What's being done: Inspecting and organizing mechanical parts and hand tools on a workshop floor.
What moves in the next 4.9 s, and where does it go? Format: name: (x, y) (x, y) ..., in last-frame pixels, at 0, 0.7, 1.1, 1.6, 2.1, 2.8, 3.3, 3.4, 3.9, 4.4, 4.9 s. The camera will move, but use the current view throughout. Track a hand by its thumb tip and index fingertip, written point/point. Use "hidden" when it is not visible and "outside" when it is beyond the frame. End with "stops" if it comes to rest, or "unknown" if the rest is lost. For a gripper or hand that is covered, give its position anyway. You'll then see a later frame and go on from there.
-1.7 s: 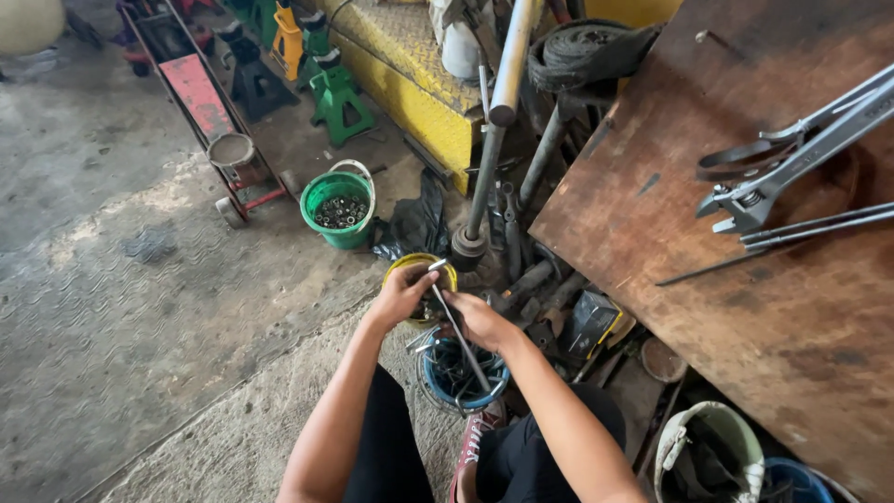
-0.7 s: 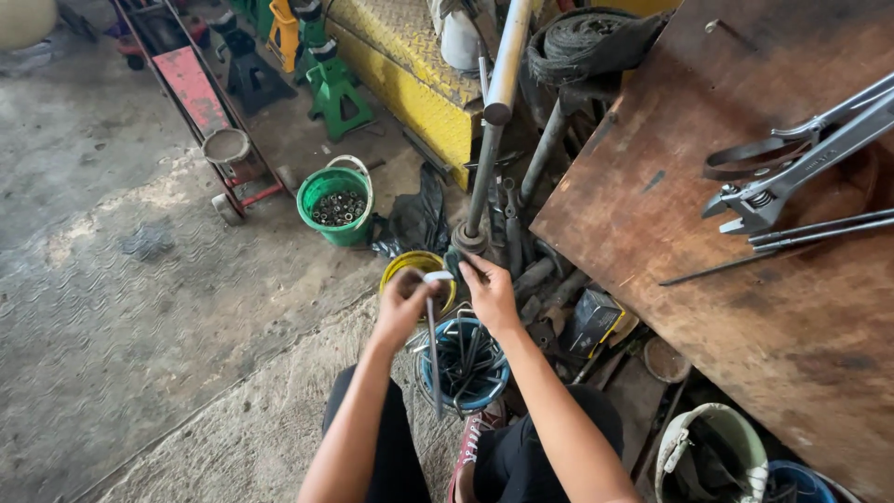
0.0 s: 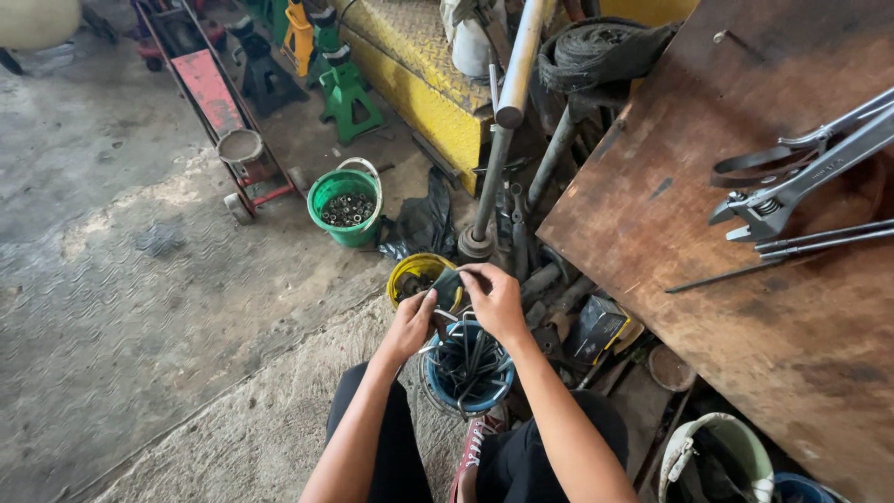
dark green scouring pad: (448, 286) (432, 299) (442, 287) (452, 284) (432, 295) (445, 273) (469, 293) (472, 305) hidden hidden hidden
L-shaped steel socket wrench: (441, 316) (425, 301) (433, 298) (426, 299) (420, 299) (426, 286) (443, 297) (450, 311) hidden hidden hidden
left hand: (435, 294)/(447, 306) (416, 283)/(419, 279) (424, 299)/(427, 310) (405, 309)/(403, 314) (411, 311)/(394, 318) (405, 303)/(389, 306) (430, 304)/(427, 306) (440, 316)/(439, 321) (427, 351)/(425, 345) (435, 334)/(430, 329) (438, 320)/(435, 310)
right hand: (463, 274)/(459, 271) (431, 313)/(431, 302) (449, 287)/(453, 279) (469, 275)/(463, 273) (451, 291)/(453, 303) (459, 277)/(454, 276) (458, 292)/(460, 296) (458, 307)/(465, 312) (482, 347)/(484, 343) (497, 359)/(501, 352) (473, 349)/(482, 344)

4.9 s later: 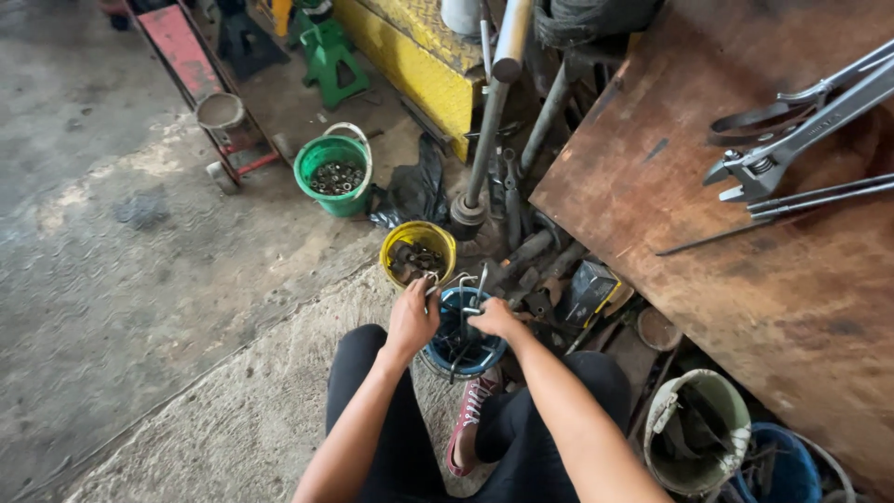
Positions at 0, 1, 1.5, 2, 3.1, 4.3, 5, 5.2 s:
dark green scouring pad: hidden (498, 235) (492, 257) (486, 236) (522, 211) (478, 253) (479, 239) (482, 246)
rusty T-handle wrench: (471, 312) (500, 258) (489, 223) (480, 213) (508, 242) (418, 235) (462, 253) (466, 263)
left hand: (435, 292)/(432, 282) (504, 190)/(497, 186) (474, 138)/(479, 153) (450, 122)/(461, 139) (501, 275)/(494, 269) (393, 218)/(408, 217) (468, 254)/(479, 251) (467, 253)/(480, 270)
right hand: (469, 321)/(478, 315) (513, 220)/(499, 217) (499, 231)/(481, 238) (491, 225)/(475, 239) (545, 187)/(534, 181) (484, 257)/(491, 250) (481, 226)/(483, 199) (481, 232)/(478, 209)

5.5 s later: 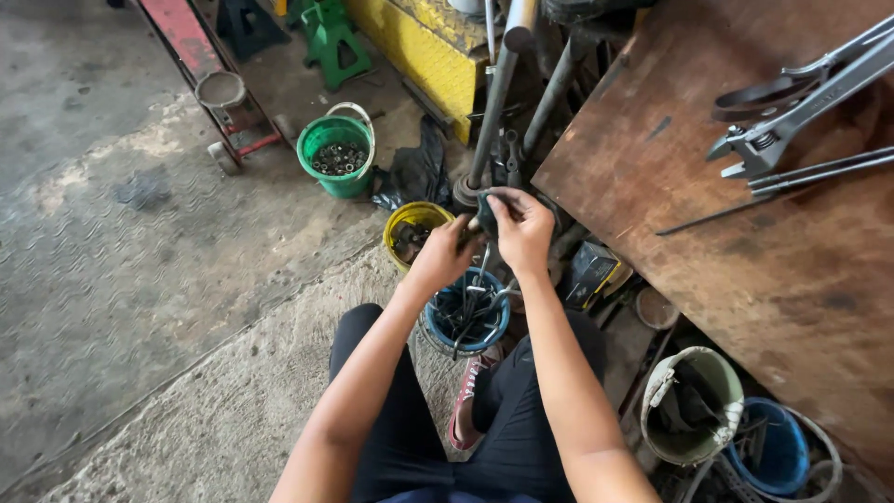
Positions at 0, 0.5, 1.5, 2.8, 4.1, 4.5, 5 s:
dark green scouring pad: (486, 217) (517, 246) (507, 248) (460, 240) (488, 240) (486, 270) (479, 252)
rusty T-handle wrench: (472, 226) (468, 248) (450, 286) hidden hidden hidden hidden
slim T-handle wrench: hidden hidden hidden (481, 238) (500, 259) (445, 195) (435, 189)
left hand: (482, 238)/(476, 223) (443, 252)/(442, 245) (436, 281)/(442, 287) (462, 187)/(455, 193) (486, 184)/(480, 194) (422, 129)/(423, 123) (413, 142)/(409, 160)
right hand: (494, 198)/(494, 189) (520, 234)/(521, 230) (512, 236)/(514, 231) (479, 225)/(475, 215) (497, 205)/(488, 210) (476, 247)/(467, 250) (478, 248)/(477, 243)

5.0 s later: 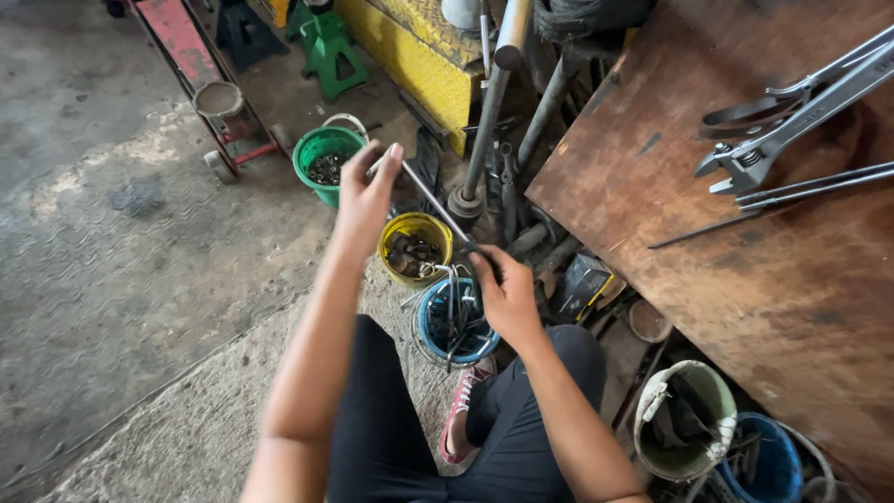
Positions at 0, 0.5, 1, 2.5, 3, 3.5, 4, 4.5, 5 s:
dark green scouring pad: (475, 261) (448, 275) (490, 234) (457, 329) (451, 276) (458, 304) (470, 294) (485, 283) (504, 268)
slim T-handle wrench: (430, 200) (420, 224) (468, 227) (439, 316) hidden hidden hidden hidden hidden
left hand: (409, 154)/(405, 171) (388, 190)/(423, 194) (451, 254)/(458, 247) (434, 317)/(427, 303) (446, 324)/(445, 316) (436, 331)/(436, 303) (437, 326)/(438, 311) (442, 311)/(437, 309) (451, 306)/(447, 302)
right hand: (473, 258)/(472, 252) (450, 279)/(449, 290) (519, 229)/(498, 221) (475, 334)/(470, 321) (446, 280)/(452, 273) (454, 309)/(456, 301) (453, 289)/(450, 287) (478, 288)/(477, 293) (514, 270)/(518, 263)

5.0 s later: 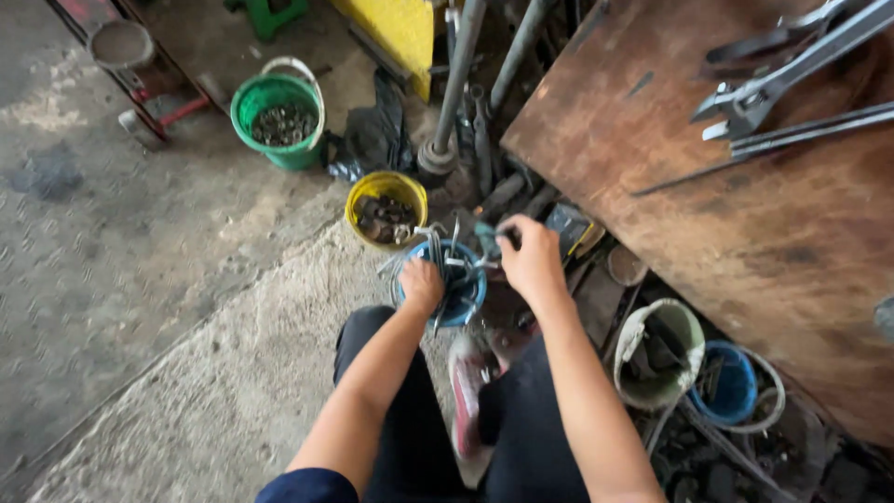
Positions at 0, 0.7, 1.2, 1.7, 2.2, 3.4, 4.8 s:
dark green scouring pad: (487, 235) (465, 168) (434, 187) (447, 166) (417, 142) (411, 206) (435, 242)
long steel socket wrench: hidden (456, 201) (401, 105) (426, 178) (422, 159) (348, 172) hidden
left hand: (430, 274)/(425, 270) (443, 114)/(433, 126) (368, 25)/(370, 48) (417, 78)/(433, 92) (402, 162)/(429, 185) (307, 132)/(310, 137) (407, 280)/(400, 263)
right hand: (498, 236)/(501, 228) (456, 178)/(457, 161) (447, 175)/(433, 167) (465, 152)/(449, 151) (427, 143)/(416, 136) (419, 214)/(403, 198) (432, 250)/(432, 236)

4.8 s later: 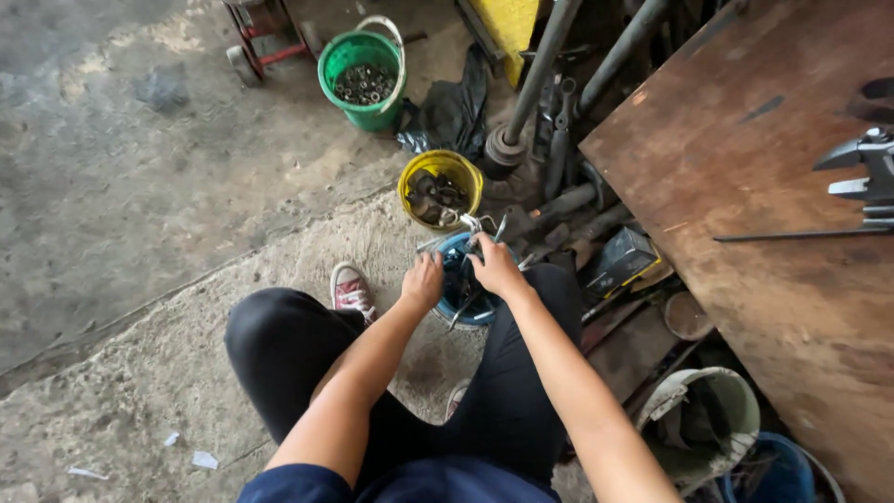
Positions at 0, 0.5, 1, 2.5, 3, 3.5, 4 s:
dark green scouring pad: (474, 247) (476, 256) (488, 245) (410, 212) (399, 236) (457, 172) (521, 129)
long L-shaped steel wrench: hidden hidden (477, 281) (352, 139) (374, 168) (447, 180) (466, 162)
left hand: (437, 275)/(436, 257) (464, 314)/(462, 308) (470, 251)/(466, 252) (278, 54)/(283, 58) (325, 78)/(330, 76) (442, 165)/(431, 143) (437, 180)/(410, 188)
right hand: (468, 255)/(472, 240) (481, 259)/(476, 249) (477, 235)/(476, 225) (433, 224)/(427, 205) (414, 246)/(411, 224) (460, 179)/(466, 159) (525, 146)/(540, 118)

